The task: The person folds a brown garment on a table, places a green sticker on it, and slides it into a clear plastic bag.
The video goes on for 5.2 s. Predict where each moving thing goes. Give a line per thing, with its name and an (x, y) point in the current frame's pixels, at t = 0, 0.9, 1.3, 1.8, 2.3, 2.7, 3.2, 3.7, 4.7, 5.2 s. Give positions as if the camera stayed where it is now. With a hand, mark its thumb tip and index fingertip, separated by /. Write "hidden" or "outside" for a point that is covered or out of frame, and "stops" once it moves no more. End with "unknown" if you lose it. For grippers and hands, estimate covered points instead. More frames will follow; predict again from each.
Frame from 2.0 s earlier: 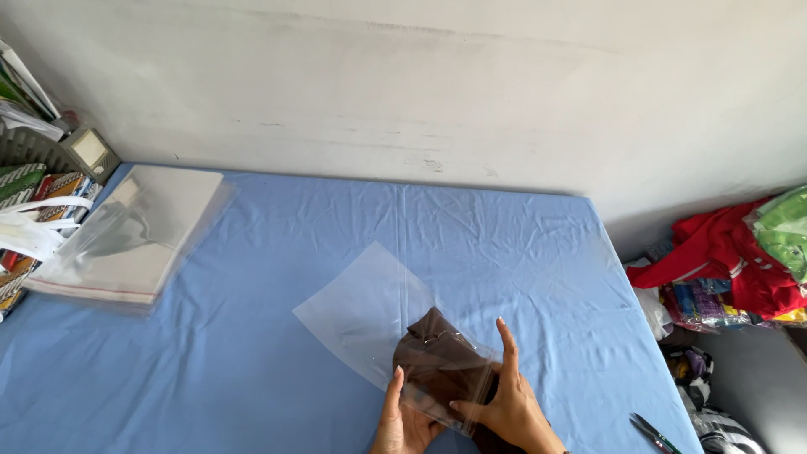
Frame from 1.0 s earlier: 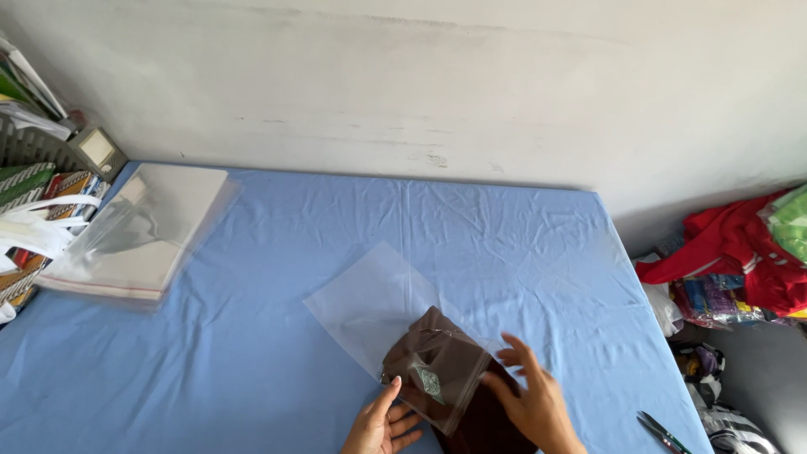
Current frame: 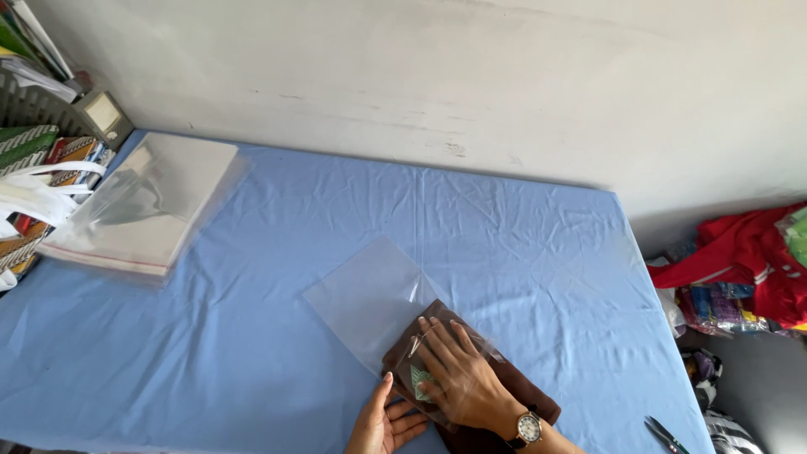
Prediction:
folded brown garment with green emblem: (467, 380) (465, 387) (467, 383) (488, 350) (482, 350) (478, 335) (481, 331) (451, 290) (453, 295) (494, 363)
clear plastic bag: (397, 325) (398, 330) (406, 329) (431, 287) (448, 276) (442, 275) (442, 272) (442, 274) (451, 292) (494, 360)
left hand: (391, 368)/(412, 381) (400, 381)/(412, 383) (405, 387)/(413, 387) (504, 360)/(497, 331) (458, 425)/(465, 411) (477, 444)/(474, 418) (498, 422)/(476, 378) (502, 419)/(469, 365) (433, 351)/(414, 343) (455, 319)/(481, 347)
right hand: (418, 380)/(416, 336) (425, 408)/(408, 368) (466, 438)/(454, 387) (526, 385)/(515, 330) (543, 389)/(527, 374) (533, 368)/(525, 368) (516, 372)/(511, 363) (475, 332)/(471, 321) (531, 323)/(532, 335) (560, 320)/(575, 315)

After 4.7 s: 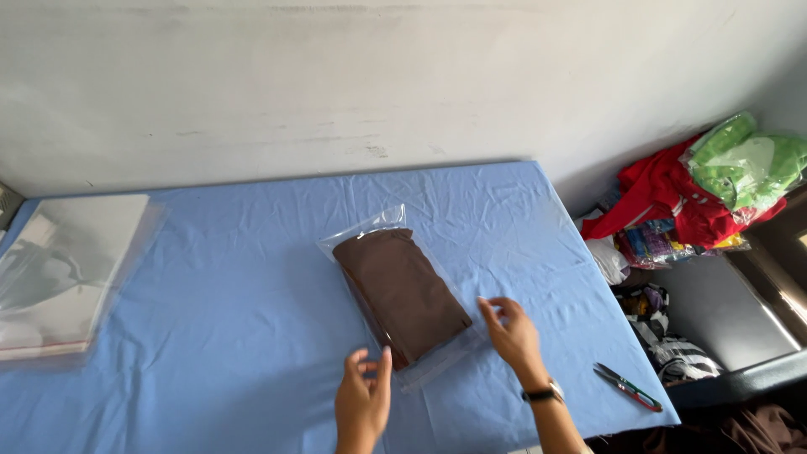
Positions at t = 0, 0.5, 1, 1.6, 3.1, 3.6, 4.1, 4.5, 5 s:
folded brown garment with green emblem: (401, 295) (432, 357) (398, 290) (386, 317) hidden (397, 319) (397, 323) (399, 319) (409, 333)
clear plastic bag: (398, 293) (432, 354) (400, 295) (386, 317) hidden (397, 319) (397, 323) (399, 319) (409, 333)
left hand: (391, 355)/(373, 351) (383, 325)/(419, 345) (367, 364)/(351, 377) (422, 380)/(397, 326) unknown
right hand: (480, 303)/(485, 314) (487, 300)/(500, 291) (486, 320)/(503, 311) (380, 291)/(378, 257) unknown

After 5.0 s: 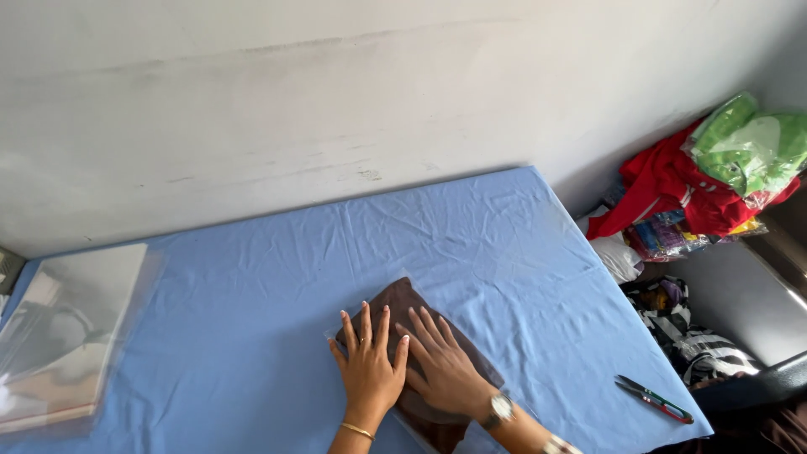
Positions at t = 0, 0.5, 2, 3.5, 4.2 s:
folded brown garment with green emblem: (415, 362) (407, 353) (402, 346) stops
left hand: (407, 339)/(386, 307) (429, 354)/(410, 319) (471, 413)/(463, 365) stops
right hand: (404, 371)/(400, 326) (411, 398)/(407, 349) outside/(479, 448) outside/(475, 452) outside

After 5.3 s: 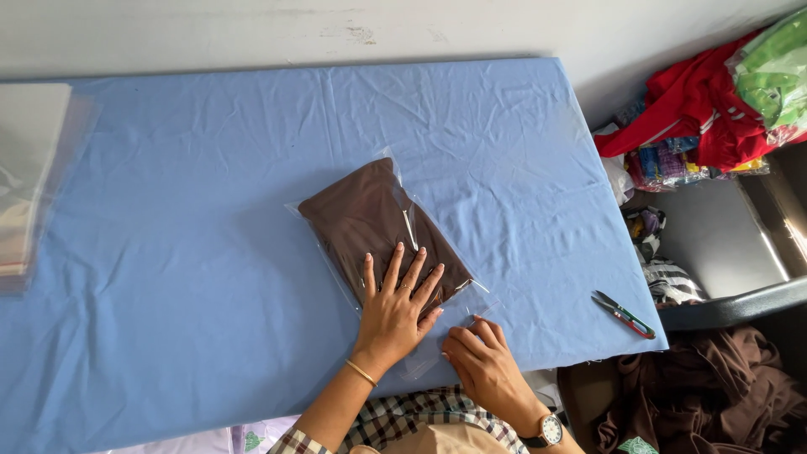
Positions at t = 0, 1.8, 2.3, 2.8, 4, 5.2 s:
folded brown garment with green emblem: hidden (388, 250) (388, 250) (390, 260) (385, 258) (381, 282)
clear plastic bag: (388, 247) (392, 257) (392, 264) (390, 260) (384, 259) (378, 282)
right hand: (447, 352)/(444, 348) (547, 431)/(542, 432) (488, 335)/(475, 332) (473, 312)/(472, 319) (395, 348)/(378, 319) (399, 271)/(408, 223)

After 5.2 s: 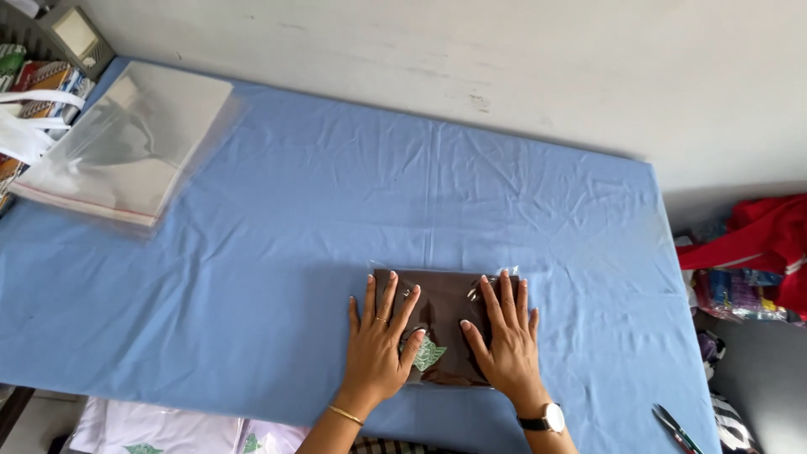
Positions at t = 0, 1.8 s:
folded brown garment with green emblem: (444, 328) (378, 374)
clear plastic bag: (444, 328) (370, 385)
left hand: (422, 331)/(417, 288) outside/(239, 442)
right hand: (465, 323)/(484, 279) (437, 339)/(425, 317)

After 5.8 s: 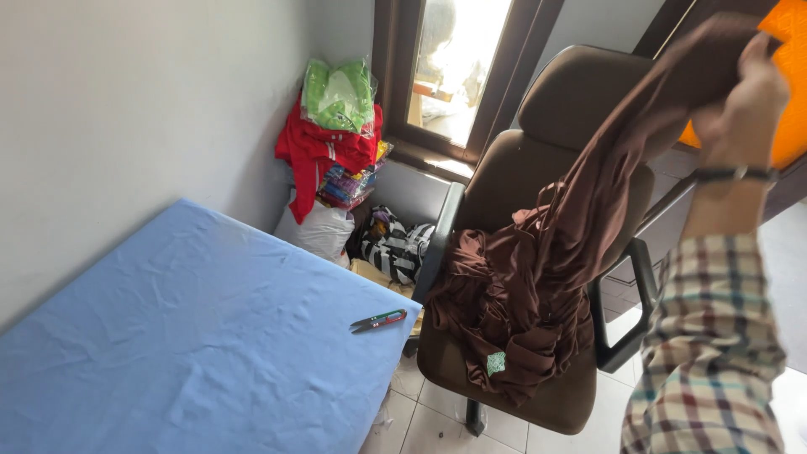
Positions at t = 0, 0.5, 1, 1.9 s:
loose brown garment with ribbed panel: (618, 170) (516, 225) hidden outside

